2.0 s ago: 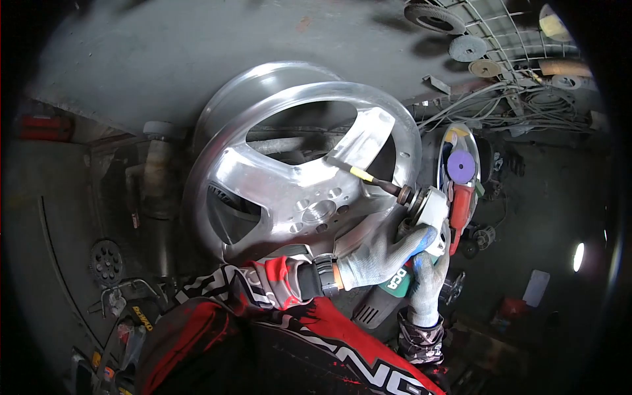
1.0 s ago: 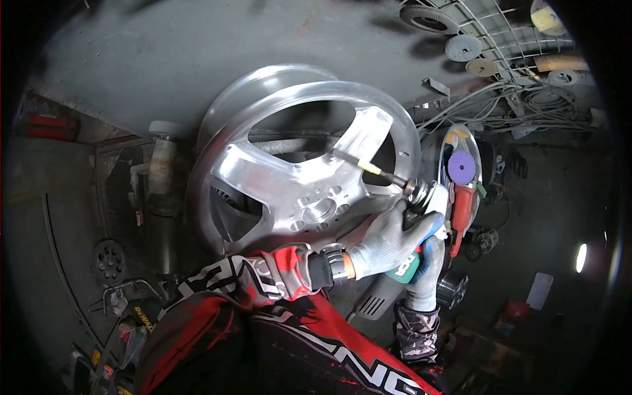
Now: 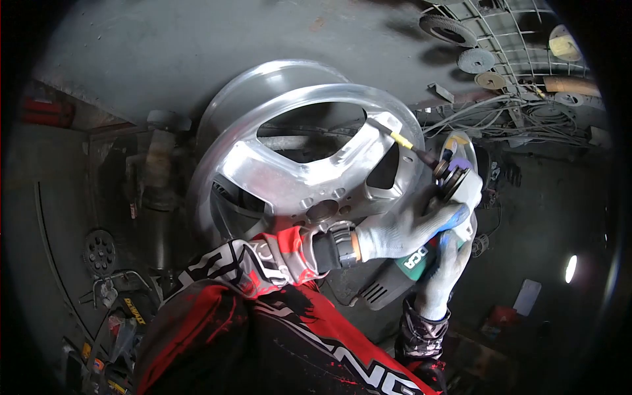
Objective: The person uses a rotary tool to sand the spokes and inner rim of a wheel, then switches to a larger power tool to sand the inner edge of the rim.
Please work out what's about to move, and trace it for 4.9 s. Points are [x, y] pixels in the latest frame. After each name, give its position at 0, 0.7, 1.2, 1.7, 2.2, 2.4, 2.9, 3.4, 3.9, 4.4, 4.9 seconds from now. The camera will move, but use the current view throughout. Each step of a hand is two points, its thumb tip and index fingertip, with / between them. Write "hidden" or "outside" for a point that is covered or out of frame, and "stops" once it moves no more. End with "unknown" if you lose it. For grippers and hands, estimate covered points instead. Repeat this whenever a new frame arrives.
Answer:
green angle grinder with sanding rod: [442, 229] [426, 237] [434, 228] [431, 228] [428, 231] [412, 241] [440, 221] [417, 240] [441, 224] [417, 243] [445, 222]
left hand: [446, 220]/[454, 197] [429, 239]/[431, 208] [434, 227]/[454, 207] [434, 223]/[436, 199] [428, 224]/[434, 203] [417, 233]/[422, 215] [448, 217]/[447, 190] [417, 237]/[419, 211] [441, 217]/[455, 200] [420, 241]/[419, 223] [443, 216]/[453, 204]
right hand: [444, 229]/[463, 204] [419, 246]/[448, 216] [427, 235]/[455, 208] [416, 240]/[452, 212] [412, 241]/[450, 216] [399, 251]/[437, 218] [434, 225]/[461, 204] [399, 251]/[437, 222] [438, 228]/[458, 206] [401, 253]/[438, 223] [446, 227]/[462, 205]

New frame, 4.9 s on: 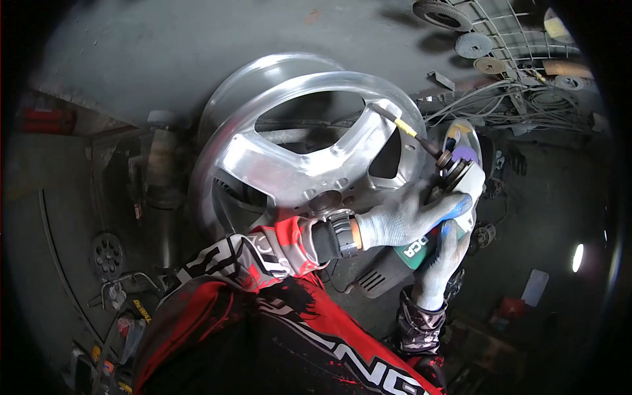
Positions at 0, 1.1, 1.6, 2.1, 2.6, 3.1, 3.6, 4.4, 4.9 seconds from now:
green angle grinder with sanding rod: [444, 214] [438, 224] [422, 231] [413, 238] [428, 225] [406, 240] [440, 211] [409, 244] [453, 277]
left hand: [442, 208]/[453, 196] [436, 227]/[448, 206] [418, 236]/[434, 225] [411, 236]/[427, 219] [440, 229]/[430, 203] [403, 238]/[421, 221] [449, 198]/[445, 180] [423, 234]/[399, 215] [401, 314]/[391, 275]
right hand: [445, 220]/[462, 196] [439, 228]/[443, 208] [419, 240]/[441, 212] [419, 238]/[418, 214] [436, 233]/[437, 210] [414, 241]/[410, 219] [455, 212]/[446, 193] [426, 246]/[411, 220] [464, 292]/[452, 248]

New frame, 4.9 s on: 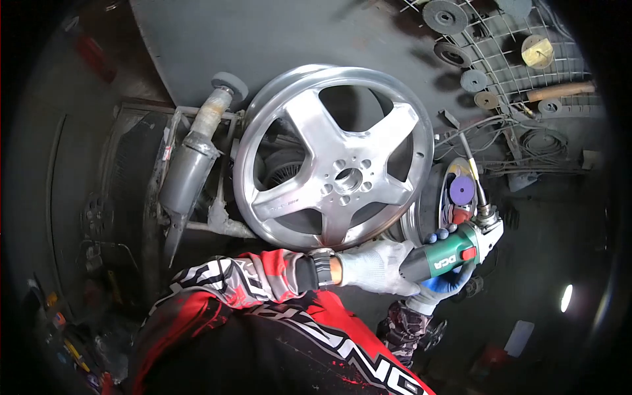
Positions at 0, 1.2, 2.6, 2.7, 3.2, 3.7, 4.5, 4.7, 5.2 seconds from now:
green angle grinder with sanding rod: [462, 247] [399, 234] [416, 208] [413, 209] [416, 202] [392, 217] [388, 218] [380, 221] [398, 215]
left hand: [415, 285]/[404, 250] [387, 262]/[404, 238] [413, 226]/[428, 203] [408, 228]/[423, 204] [413, 220]/[430, 197] [383, 233]/[403, 209] [381, 230]/[407, 203] [370, 235]/[394, 210] [389, 234]/[418, 198]
right hand: [474, 262]/[458, 225] [369, 245]/[383, 222] [398, 234]/[410, 193] [394, 235]/[405, 193] [395, 228]/[408, 189] [370, 241]/[386, 198] [363, 243]/[382, 200] [358, 242]/[375, 198] [370, 236]/[395, 195]

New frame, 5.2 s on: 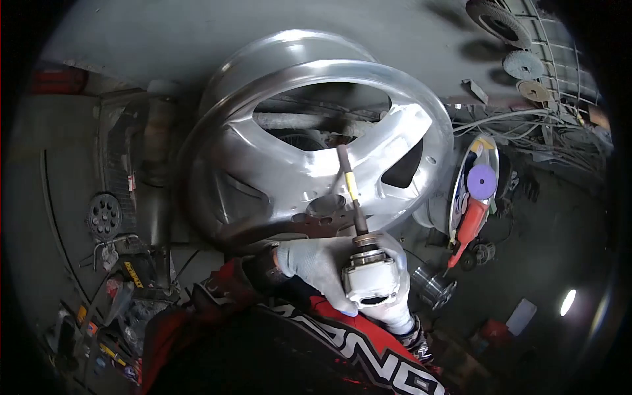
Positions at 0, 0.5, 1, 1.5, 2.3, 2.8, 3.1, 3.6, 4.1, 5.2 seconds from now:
green angle grinder with sanding rod: [372, 276] [342, 284] [328, 285] [324, 290] [345, 287] [342, 286] [340, 287] [325, 289] [367, 275] [372, 273]
left hand: [351, 310]/[400, 264] [325, 323]/[371, 274] [312, 309]/[354, 276] [302, 323]/[351, 288] [324, 326]/[365, 283] [318, 325]/[361, 279] [319, 327]/[362, 284] [313, 328]/[350, 283] [345, 319]/[384, 277] [354, 312]/[392, 266]
right hand: [338, 289]/[377, 240] [320, 295]/[346, 246] [313, 296]/[338, 248] [308, 301]/[332, 256] [319, 299]/[351, 251] [316, 304]/[346, 256] [314, 300]/[343, 250] [304, 305]/[331, 248] [339, 291]/[368, 245] [345, 298]/[370, 239]

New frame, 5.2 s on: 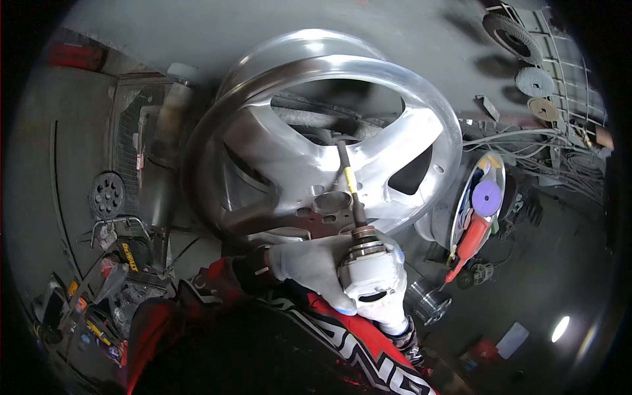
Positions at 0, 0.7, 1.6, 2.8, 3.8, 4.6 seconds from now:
green angle grinder with sanding rod: [371, 273] [367, 274] [380, 276] [345, 286] [354, 285] [364, 285]
left hand: [349, 310]/[392, 267] [349, 313]/[390, 262] [359, 313]/[399, 263] [328, 312]/[371, 269] [335, 307]/[377, 263] [347, 309]/[385, 265]
right hand: [341, 296]/[372, 239] [344, 293]/[367, 240] [357, 293]/[378, 246] [333, 292]/[350, 252] [342, 287]/[358, 252] [347, 292]/[361, 254]

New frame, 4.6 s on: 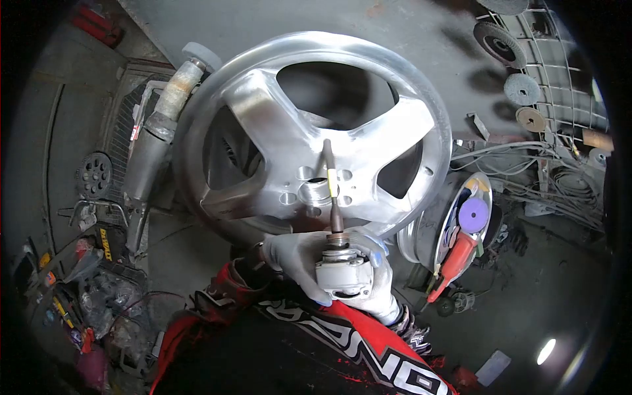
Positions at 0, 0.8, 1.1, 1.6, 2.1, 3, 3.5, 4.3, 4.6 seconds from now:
green angle grinder with sanding rod: [345, 275] [433, 306] [408, 327] [391, 346] [392, 361] [391, 360] [390, 354] [426, 293] [454, 251]
silver five-spoke alloy wheel: [314, 156] [314, 156] [314, 156] [316, 165] [316, 167] [321, 169] [317, 164] [300, 155] [290, 150]
left hand: [325, 301]/[368, 256] [349, 313]/[375, 265] [208, 195]/[216, 186] [199, 125]/[196, 94] [207, 123]/[201, 105] [231, 91]/[222, 83] [304, 65]/[285, 53] [213, 96]/[201, 89] [190, 176]/[182, 165]
right hand: [326, 284]/[344, 240] [408, 312]/[433, 276] [419, 326]/[421, 304] [416, 360]/[413, 329] [411, 378]/[413, 341] [409, 382]/[422, 346] [403, 373]/[415, 342] [444, 299]/[444, 273] [472, 252]/[470, 228]

